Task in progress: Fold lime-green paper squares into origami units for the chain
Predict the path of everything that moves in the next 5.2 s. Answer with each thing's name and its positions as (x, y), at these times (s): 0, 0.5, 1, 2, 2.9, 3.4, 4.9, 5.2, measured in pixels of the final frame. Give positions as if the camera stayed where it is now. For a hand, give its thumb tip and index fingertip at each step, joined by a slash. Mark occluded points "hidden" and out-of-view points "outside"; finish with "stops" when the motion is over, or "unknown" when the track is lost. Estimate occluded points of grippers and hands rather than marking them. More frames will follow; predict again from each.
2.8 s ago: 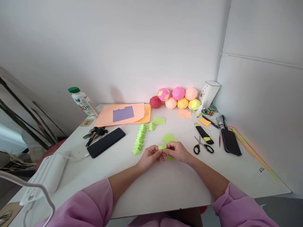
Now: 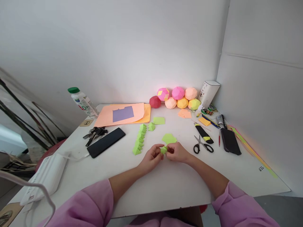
left hand: (163, 153)/(164, 147) (163, 152)/(165, 149) (164, 152)/(164, 148) (164, 149)/(162, 152) (162, 149)/(164, 146) (163, 151)/(165, 146) (158, 145)/(162, 145) (159, 146)/(161, 149)
right hand: (168, 154)/(171, 155) (169, 154)/(172, 155) (165, 147)/(166, 147) (164, 158)/(164, 157) (164, 154)/(163, 155) (164, 153)/(164, 156) (167, 148)/(165, 148) (167, 146)/(167, 146)

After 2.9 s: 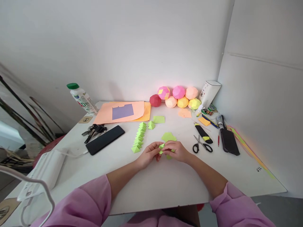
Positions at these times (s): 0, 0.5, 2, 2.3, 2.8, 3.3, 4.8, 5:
lime-green origami unit: (162, 148) (161, 148) (162, 145) (162, 143) (152, 130) stops
lime-green paper square: (169, 156) (169, 156) (169, 156) (169, 156) (169, 156) (169, 156) (166, 153) (165, 152)
left hand: (162, 147)/(164, 145) (162, 149)/(164, 145) (157, 143)/(162, 143) (158, 144)/(160, 148) (170, 171)/(174, 159) (169, 169)/(174, 159) (163, 147)/(166, 156) (162, 146)/(166, 153)
right hand: (164, 153)/(162, 153) (164, 151)/(163, 154) (166, 146)/(164, 146) (167, 145)/(167, 145) (157, 131)/(156, 132) (159, 129)/(158, 128) (170, 156)/(163, 155) (171, 155)/(165, 158)

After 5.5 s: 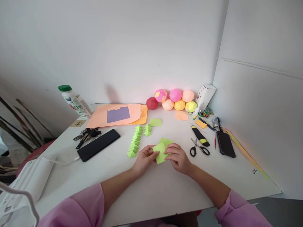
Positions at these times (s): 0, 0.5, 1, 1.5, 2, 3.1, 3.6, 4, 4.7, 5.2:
left hand: (159, 151)/(158, 148) (159, 151)/(157, 159) (159, 152)/(156, 159) (156, 148)/(159, 153) (160, 152)/(158, 158) (162, 156)/(162, 158) (162, 156)/(162, 158) (162, 156)/(162, 158) (163, 158)/(162, 160) (164, 159)/(160, 162)
right hand: (170, 156)/(166, 162) (166, 154)/(169, 159) (169, 157)/(165, 160) (167, 154)/(165, 155) (164, 162)/(164, 161) (164, 155)/(164, 155) stops

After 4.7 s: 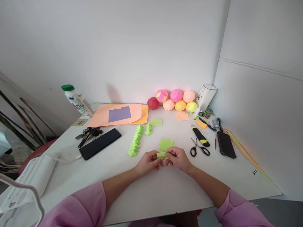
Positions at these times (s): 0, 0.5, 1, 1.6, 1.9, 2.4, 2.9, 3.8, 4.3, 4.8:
left hand: (163, 158)/(162, 160) (164, 158)/(160, 162) (165, 161)/(164, 161) (166, 160)/(161, 164) (164, 160)/(162, 163) (164, 159)/(159, 163) (164, 159)/(160, 163) (162, 155)/(159, 157) (158, 151)/(161, 152) (160, 153)/(161, 148)
right hand: (165, 154)/(165, 155) (166, 154)/(166, 156) (165, 154)/(166, 157) (166, 155)/(166, 157) (165, 160)/(164, 152) (168, 158)/(166, 150) (165, 158)/(164, 151) (168, 155)/(166, 151) (167, 156)/(164, 151) (166, 159)/(162, 151)

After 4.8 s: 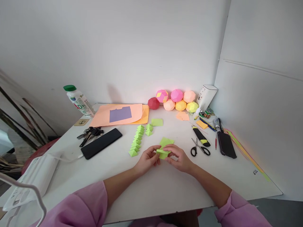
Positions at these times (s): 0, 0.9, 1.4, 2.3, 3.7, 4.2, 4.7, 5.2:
left hand: (161, 153)/(161, 148) (161, 150)/(158, 156) (162, 152)/(159, 158) (163, 156)/(161, 160) (163, 155)/(161, 159) (164, 156)/(162, 160) stops
right hand: (167, 159)/(163, 150) (165, 161)/(163, 158) (164, 160)/(165, 159) (166, 155)/(166, 157) (165, 155)/(165, 156) (165, 154)/(167, 159) (164, 156)/(166, 160) (172, 155)/(173, 156)

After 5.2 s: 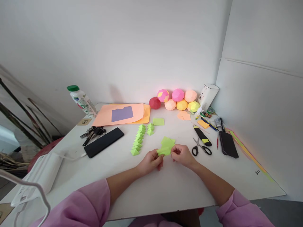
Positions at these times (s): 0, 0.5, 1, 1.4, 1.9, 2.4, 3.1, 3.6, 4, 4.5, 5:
left hand: (165, 155)/(162, 161) (166, 157)/(163, 160) (164, 153)/(162, 154) (162, 150)/(161, 154) (166, 157)/(164, 156) (164, 154)/(163, 157) (161, 149)/(158, 155) (162, 150)/(161, 153) (165, 156)/(165, 155) (164, 155)/(164, 157) (165, 156)/(164, 158)
right hand: (173, 154)/(174, 155) (166, 159)/(168, 160) (168, 155)/(169, 156) (168, 154)/(171, 157) (166, 157)/(174, 159) (166, 156)/(171, 160) (169, 160)/(163, 152) (166, 159)/(164, 158) (166, 155)/(167, 158) stops

